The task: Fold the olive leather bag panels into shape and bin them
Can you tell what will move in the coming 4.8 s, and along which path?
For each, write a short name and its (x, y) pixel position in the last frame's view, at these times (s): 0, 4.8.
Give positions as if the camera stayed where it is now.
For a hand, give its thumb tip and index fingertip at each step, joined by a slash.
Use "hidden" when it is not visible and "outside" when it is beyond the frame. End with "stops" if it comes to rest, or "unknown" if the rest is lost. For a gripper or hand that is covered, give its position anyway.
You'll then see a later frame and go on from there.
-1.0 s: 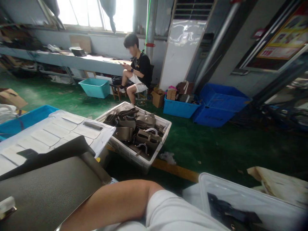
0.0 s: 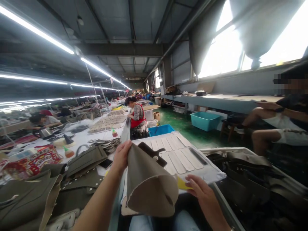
yellow plastic scraper: (183, 184) (177, 182)

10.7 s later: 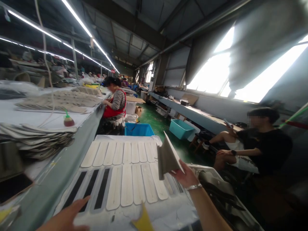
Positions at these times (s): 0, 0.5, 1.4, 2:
white and olive oblong base panel: (168, 157) (122, 208) outside outside
left hand: (90, 226)/(94, 195) (98, 222)/(115, 183) unknown
right hand: (179, 160)/(174, 159) (176, 175)/(141, 170) outside outside

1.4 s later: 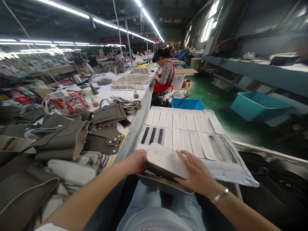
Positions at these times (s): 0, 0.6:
olive leather bag shell: (159, 174) (155, 180)
white and olive oblong base panel: (167, 161) (154, 173)
right hand: (178, 175)/(177, 151) (170, 183)/(161, 169)

